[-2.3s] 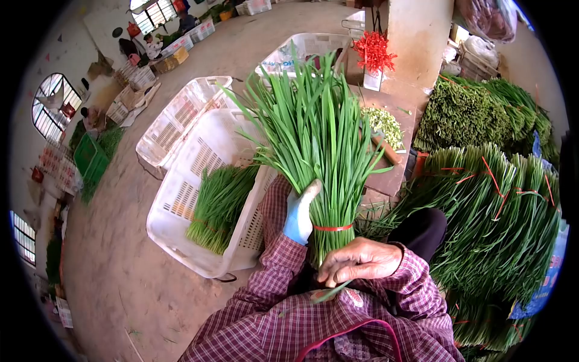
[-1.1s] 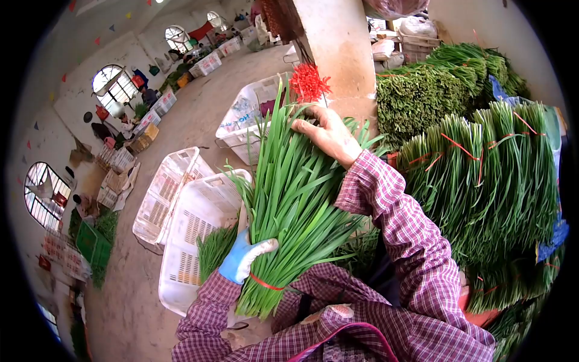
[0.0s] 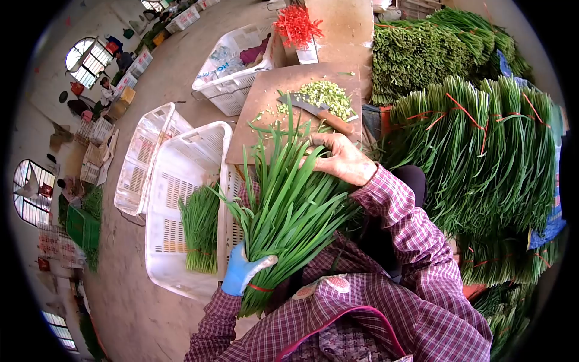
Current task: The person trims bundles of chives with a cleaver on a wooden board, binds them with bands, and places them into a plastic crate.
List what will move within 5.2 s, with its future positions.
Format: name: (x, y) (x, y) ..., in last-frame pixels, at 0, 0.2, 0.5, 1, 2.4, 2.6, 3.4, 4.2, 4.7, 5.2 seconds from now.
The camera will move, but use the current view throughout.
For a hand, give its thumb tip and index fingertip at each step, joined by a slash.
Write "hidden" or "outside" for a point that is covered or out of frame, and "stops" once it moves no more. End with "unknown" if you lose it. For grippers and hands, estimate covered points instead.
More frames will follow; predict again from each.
trimmed chive bundle with red tie: (279, 226) (282, 226) (284, 224) (288, 223) (297, 225) (299, 228) (308, 229) stops
left hand: (274, 257)/(267, 238) (277, 257)/(270, 239) (281, 258)/(273, 239) (285, 255)/(275, 235) (287, 257)/(274, 238) (293, 258)/(277, 241) (307, 265)/(284, 247) (307, 268)/(285, 248) (307, 269)/(287, 247) (306, 264)/(284, 245)
right hand: (301, 163)/(296, 153) (310, 163)/(310, 156) (310, 162)/(309, 157) (303, 152)/(309, 152) (360, 117)/(357, 129) (338, 157)/(336, 143) (352, 204)/(345, 185) (340, 168)/(339, 152) (339, 190)/(338, 181) (362, 139)/(368, 140)

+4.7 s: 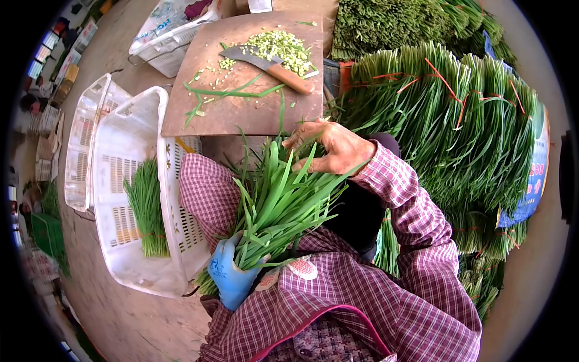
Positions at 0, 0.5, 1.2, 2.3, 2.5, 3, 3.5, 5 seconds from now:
trimmed chive bundle with red tie: (270, 217) (266, 214) (259, 226) (258, 237) (242, 224) (101, 195) (200, 280) (214, 282)
left hand: (267, 258)/(240, 235) (265, 254)/(236, 233) (265, 250)/(239, 233) (147, 285)/(134, 268) (191, 281)/(176, 255) (67, 216)/(73, 150) (177, 282)/(184, 235) (193, 276)/(192, 241)
right hand: (298, 169)/(296, 156) (328, 104)/(336, 105) (251, 207)/(255, 192) (279, 237)/(263, 213) (274, 227)/(255, 197) (153, 249)/(147, 158) (218, 247)/(211, 240) (230, 241)/(227, 232)

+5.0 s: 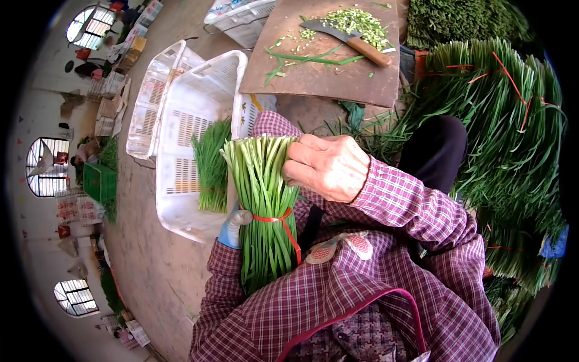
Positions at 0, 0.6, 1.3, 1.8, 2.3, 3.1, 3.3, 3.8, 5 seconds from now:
trimmed chive bundle with red tie: (268, 226) (262, 226) (266, 226) (266, 222) (272, 217) (275, 219) (269, 216) (264, 198) (264, 190)
single chive stalk: hidden (344, 61) (343, 73) stops
single chive stalk: hidden hidden hidden hidden hidden (372, 86) (369, 71) hidden hidden
left hand: (247, 218)/(254, 188) (241, 213)/(241, 190) (249, 217)/(255, 193) (265, 215)/(254, 177) (287, 212)/(266, 169) (287, 214)/(267, 174) (281, 215)/(256, 172) (282, 201)/(252, 159) (298, 193)/(284, 160)
right hand: (297, 182)/(297, 170) (425, 41)/(431, 42) (307, 161)/(314, 143) (357, 99)/(370, 101) (290, 186)/(299, 148) (453, 51)/(454, 48) (420, 84)/(424, 70) (335, 130)/(341, 124) (316, 159)/(314, 150)

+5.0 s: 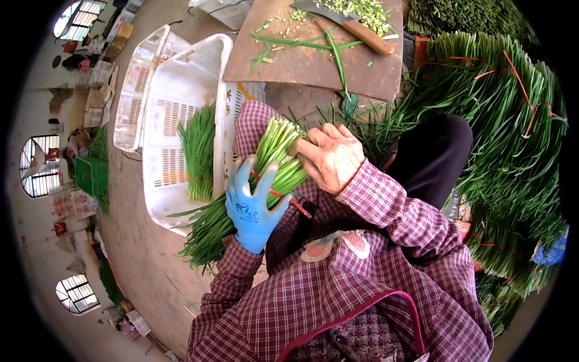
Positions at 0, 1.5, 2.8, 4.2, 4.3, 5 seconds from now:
left hand: (286, 194)/(270, 162) (286, 192)/(281, 169) (279, 200)/(238, 154) (276, 201)/(240, 159) (278, 198)/(242, 156) (280, 190)/(234, 141)
right hand: (305, 160)/(303, 150) (294, 154)/(311, 140) (300, 130)/(307, 130) (253, 147)/(271, 127) (249, 152)/(268, 127) (310, 132)/(310, 125)

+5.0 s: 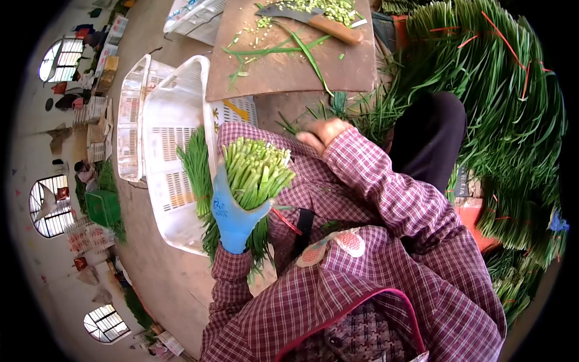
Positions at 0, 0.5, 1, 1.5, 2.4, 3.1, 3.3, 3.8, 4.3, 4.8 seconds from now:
trimmed chive bundle with red tie: (246, 206) (248, 205) (243, 214) (261, 232) (268, 230) (152, 177) (135, 143) (157, 103) (129, 122) (141, 130)
left hand: (273, 199)/(220, 160) (268, 193)/(222, 152) (247, 197)/(208, 160) (215, 199)/(243, 179) (236, 192)/(266, 173) (66, 206)/(90, 101) (103, 214)/(105, 107) (126, 133)/(133, 102) (80, 198)/(83, 164) (86, 202)/(88, 168)
right hand: (291, 139)/(292, 131) (278, 153)/(267, 143) (291, 136)/(282, 116) (284, 101)/(297, 92) (246, 178)/(243, 138) (189, 219)/(173, 72) (168, 185)/(135, 47) (252, 155)/(204, 77) (342, 102)/(341, 83) (267, 109)/(275, 90)

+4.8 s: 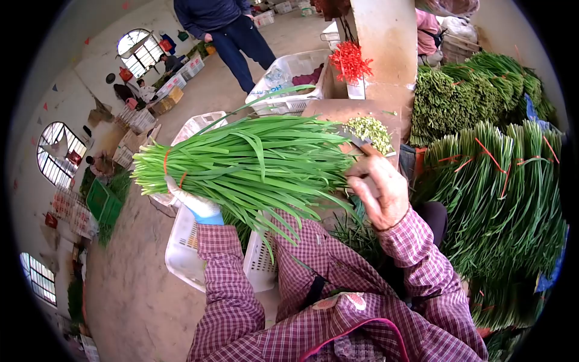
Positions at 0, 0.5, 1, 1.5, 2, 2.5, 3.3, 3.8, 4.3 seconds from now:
trimmed chive bundle with red tie: (242, 165) (235, 172) (146, 194) (220, 209) (241, 205) (247, 210) hidden hidden hidden
left hand: (167, 176)/(178, 158) (168, 177)/(178, 157) (130, 197)/(128, 187) (221, 199)/(214, 188) (245, 195)/(240, 190) (249, 197)/(243, 195) (232, 225)/(224, 212) (239, 192)/(232, 179) unknown
right hand: (358, 179)/(361, 174) (308, 166)/(319, 162) (351, 188)/(352, 184) (310, 220)/(312, 216) (298, 221)/(299, 216) (296, 218)/(298, 215) (352, 213)/(356, 211) (499, 212)/(503, 209) unknown

